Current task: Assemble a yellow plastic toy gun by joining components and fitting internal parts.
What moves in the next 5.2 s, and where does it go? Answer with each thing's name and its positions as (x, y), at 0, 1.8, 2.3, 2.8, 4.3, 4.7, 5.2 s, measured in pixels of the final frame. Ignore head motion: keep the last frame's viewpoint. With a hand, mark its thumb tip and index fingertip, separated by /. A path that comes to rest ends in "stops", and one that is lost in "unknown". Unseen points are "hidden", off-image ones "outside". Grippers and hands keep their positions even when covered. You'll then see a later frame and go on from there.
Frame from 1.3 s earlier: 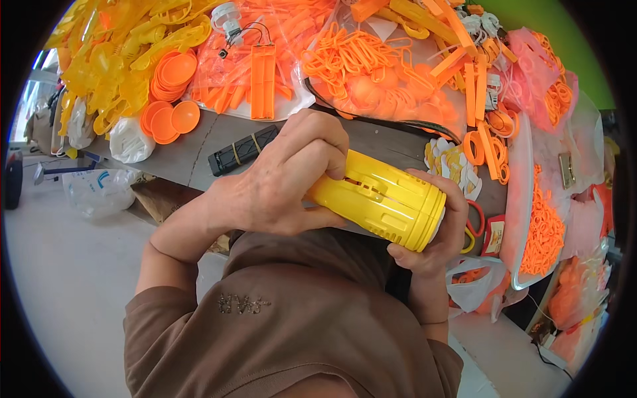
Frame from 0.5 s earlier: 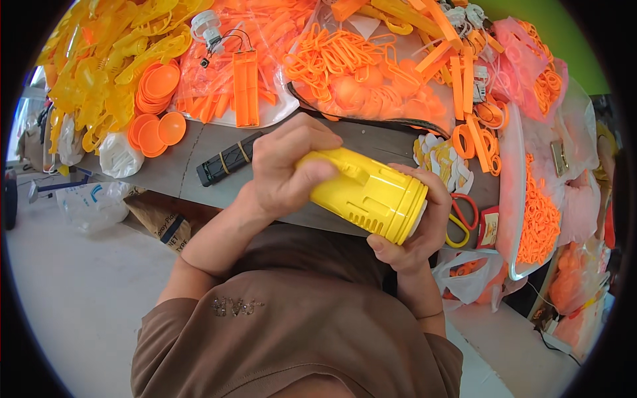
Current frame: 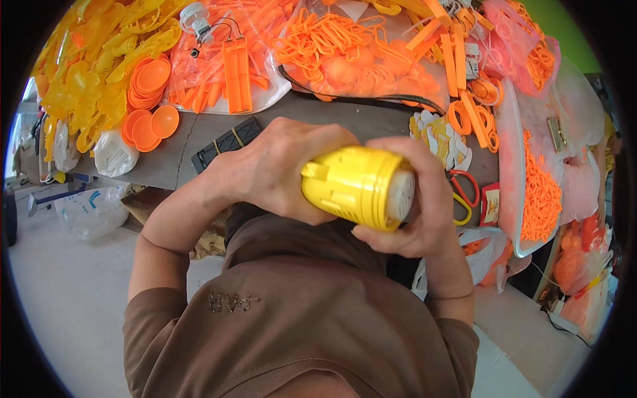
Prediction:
yellow toy bubble gun: (353, 185) (240, 140) (254, 146) (299, 187) (281, 181) (274, 168) (252, 145)
left hand: (334, 202)/(357, 153) (238, 186)/(268, 104) (246, 191)/(284, 112) (302, 227)/(316, 168) (258, 156)/(285, 123) (250, 145)/(276, 112) (224, 121)/(252, 91)
right hand: (352, 231)/(386, 142) (366, 227)/(348, 156) (341, 227)/(351, 163) (325, 214)/(356, 147) (399, 126)/(403, 116) (403, 109)/(410, 107) (395, 160)/(400, 156)

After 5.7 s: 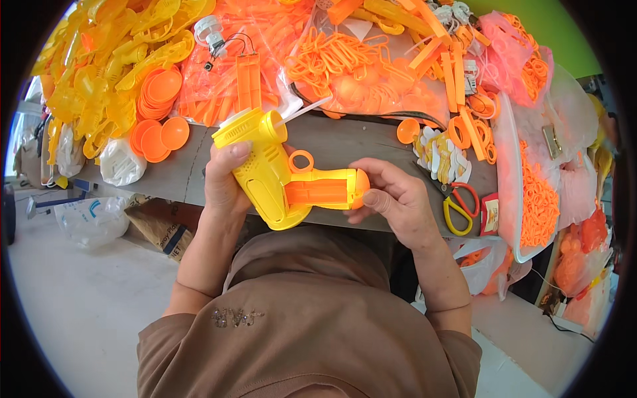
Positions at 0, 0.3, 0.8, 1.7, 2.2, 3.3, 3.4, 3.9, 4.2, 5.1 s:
yellow toy bubble gun: (269, 174) (271, 185) (276, 210) (301, 225) (303, 207) (281, 218) (289, 219) (308, 220) (326, 229) (322, 252)
small orange dome cap: (361, 187) (363, 205) (362, 241) (373, 239) (379, 238) (358, 247) (362, 250) (375, 248) (376, 263) hidden
orange nozzle ring: (459, 132) (459, 132) (459, 132) (459, 132) (462, 132) (368, 183) (366, 183) (375, 172) (344, 165) (336, 210)
left hand: (242, 146)/(265, 116) (241, 159)/(268, 124) (258, 190)/(286, 151) (309, 246)/(308, 185) (295, 204)/(304, 156) (269, 207)/(287, 165) (282, 208)/(299, 166) (317, 215)/(321, 172) (343, 236)/(344, 190) (345, 256)/(355, 214)
right hand: (362, 194)/(352, 166) (363, 216)/(354, 180) (362, 253)/(354, 220) (325, 232)/(330, 198) (461, 149)/(466, 143) (380, 189)/(382, 164) (376, 203)/(364, 174) (387, 190)/(376, 134) (357, 183)/(343, 137) (342, 229)/(326, 188)

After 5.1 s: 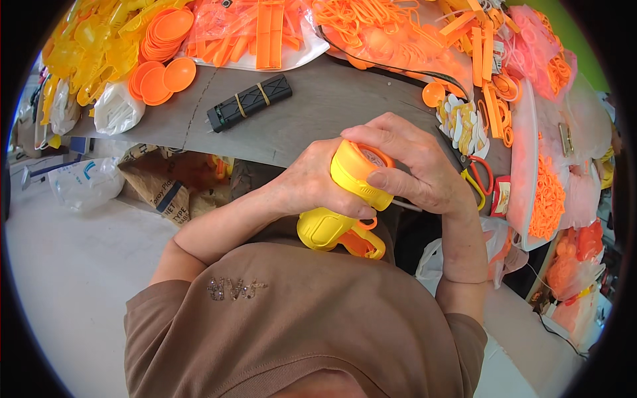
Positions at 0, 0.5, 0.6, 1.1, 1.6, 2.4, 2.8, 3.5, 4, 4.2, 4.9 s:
yellow toy bubble gun: (340, 207) (338, 217) (338, 218) (333, 213) (334, 216) (292, 141) (300, 118) (360, 168) (356, 156) (360, 159) (354, 158)
small orange dome cap: hidden hidden hidden hidden hidden (387, 186) (406, 156) hidden hidden hidden hidden
orange nozzle ring: (364, 159) (358, 183) (359, 184) (353, 172) (357, 181) (293, 67) (283, 40) (377, 101) (427, 147) (425, 143) (415, 142)
left hand: (366, 214)/(377, 171) (361, 226)/(369, 137) (362, 228)/(369, 137) (357, 218)/(365, 149) (354, 217)/(359, 164) (263, 106)/(297, 78) (277, 76)/(312, 59) (371, 207)/(378, 145) (338, 159)/(331, 120) (341, 165)/(333, 129) (228, 59)/(214, 56)
right hand: (369, 181)/(351, 137) (367, 200)/(343, 160) (368, 202)/(345, 162) (362, 206)/(361, 163) (359, 203)/(369, 180) (382, 187)/(369, 154) (407, 160)/(381, 138) (402, 146)/(400, 112) (431, 163)/(416, 125) (436, 161)/(415, 128) (423, 149)/(403, 124)

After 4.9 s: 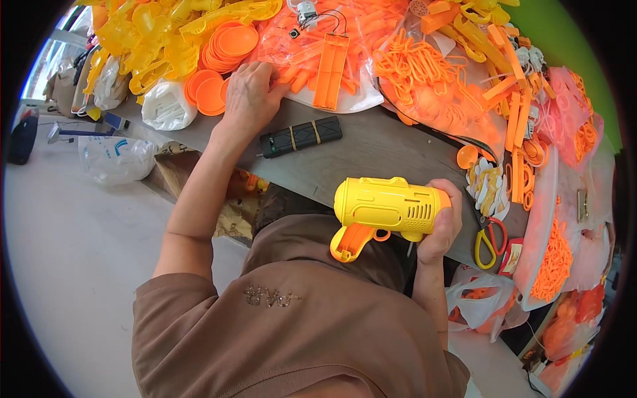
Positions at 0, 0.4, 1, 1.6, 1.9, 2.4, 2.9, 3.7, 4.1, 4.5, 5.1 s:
yellow toy bubble gun: (386, 207) (394, 210) (418, 222) (399, 215) (399, 215) (409, 212) (418, 196) (415, 219) (378, 260) (369, 289) (407, 187)
orange nozzle ring: (443, 206) (450, 209) (470, 221) (452, 213) (448, 213) (457, 203) (469, 202) (472, 243) (439, 281) (425, 322) hidden
orange top trim strip: hidden (290, 109) (376, 189) (404, 185) (403, 189) (412, 189) (425, 169) (426, 193) (379, 241) (374, 282) (417, 160)
round orange end cover: (239, 90) (239, 90) (239, 90) (239, 90) (239, 90) (239, 90) (243, 91) (368, 198) (326, 242) (317, 275) (371, 167)
left hand: (285, 86)/(272, 80) (299, 120)/(303, 109) (373, 185)/(384, 176) (407, 193)/(410, 184) (389, 232)/(410, 179) (393, 233)/(414, 168) (229, 83)/(221, 79) (380, 218)/(394, 157) (352, 174)/(396, 205) (388, 220)/(405, 244) (388, 188)/(393, 144)
right hand: (448, 210)/(435, 182) (455, 212)/(441, 184) (474, 225)/(463, 197) (452, 217)/(444, 186) (449, 215)/(439, 187) (466, 210)/(450, 185) (477, 206)/(463, 180) (468, 257)/(469, 212) (421, 306)/(443, 251) (403, 327)/(425, 294) (466, 188)/(452, 183)

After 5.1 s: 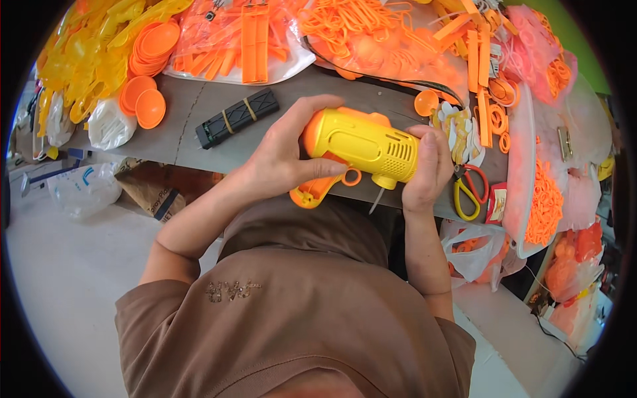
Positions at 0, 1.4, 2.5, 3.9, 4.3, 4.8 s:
yellow toy bubble gun: (360, 146) (357, 119) (344, 129) (367, 141) stops
orange nozzle ring: hidden (418, 117) (410, 125) (419, 149) stops
orange top trim strip: (366, 115) (357, 94) (355, 103) (372, 110) (372, 110) hidden
round orange end cover: (313, 133) hidden (300, 128) (312, 134) (312, 134) hidden
orange oval trim loop: hidden (359, 141) (334, 132) (351, 137) stops
yellow Bubble label sticker: hidden hidden hidden (464, 111) (463, 110) (460, 133)
left hand: (337, 152)/(335, 104) (344, 149)/(335, 145) (324, 142)/(325, 117) (340, 159)/(336, 100) (357, 147)/(361, 104) (414, 156)/(418, 120)
right hand: (428, 136)/(412, 134) (374, 155)/(374, 138) (358, 148)/(353, 123) (468, 114)/(470, 118) (468, 111)/(470, 108) (468, 129)/(469, 112)

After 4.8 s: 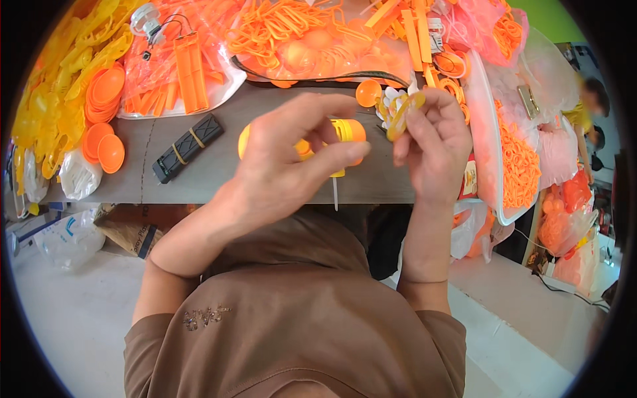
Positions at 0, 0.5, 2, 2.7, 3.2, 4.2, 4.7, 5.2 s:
yellow toy bubble gun: (314, 142) (314, 142) (295, 145) (297, 136) (316, 154) (315, 133) (298, 138) (298, 138)
orange nozzle ring: (356, 134) (356, 134) hidden hidden (243, 157) (245, 152) stops
orange top trim strip: hidden hidden (290, 117) (299, 109) (309, 130) (310, 104) (304, 107) (304, 107)
orange oval trim loop: (303, 148) hidden (290, 149) (288, 136) hidden hidden hidden hidden
yellow Bubble label sticker: (404, 115) (344, 156) (293, 148) (289, 137) hidden hidden hidden hidden
orange oval trim loop: hidden hidden hidden hidden hidden hidden (361, 25) (313, 170)
left hand: (354, 150)/(351, 112) (334, 153)/(317, 165) (262, 174)/(275, 151) (262, 159)/(267, 128) (223, 132)/(223, 108) (286, 162)/(287, 119) (283, 161)/(279, 108) (303, 169)/(295, 161)
right hand: (411, 109)/(410, 92) (349, 169)/(361, 143) (313, 162)/(311, 131) (312, 168)/(319, 127) (247, 189)/(233, 152) (364, 33)/(364, 30) (373, 46)/(377, 49) (327, 177)/(327, 159)

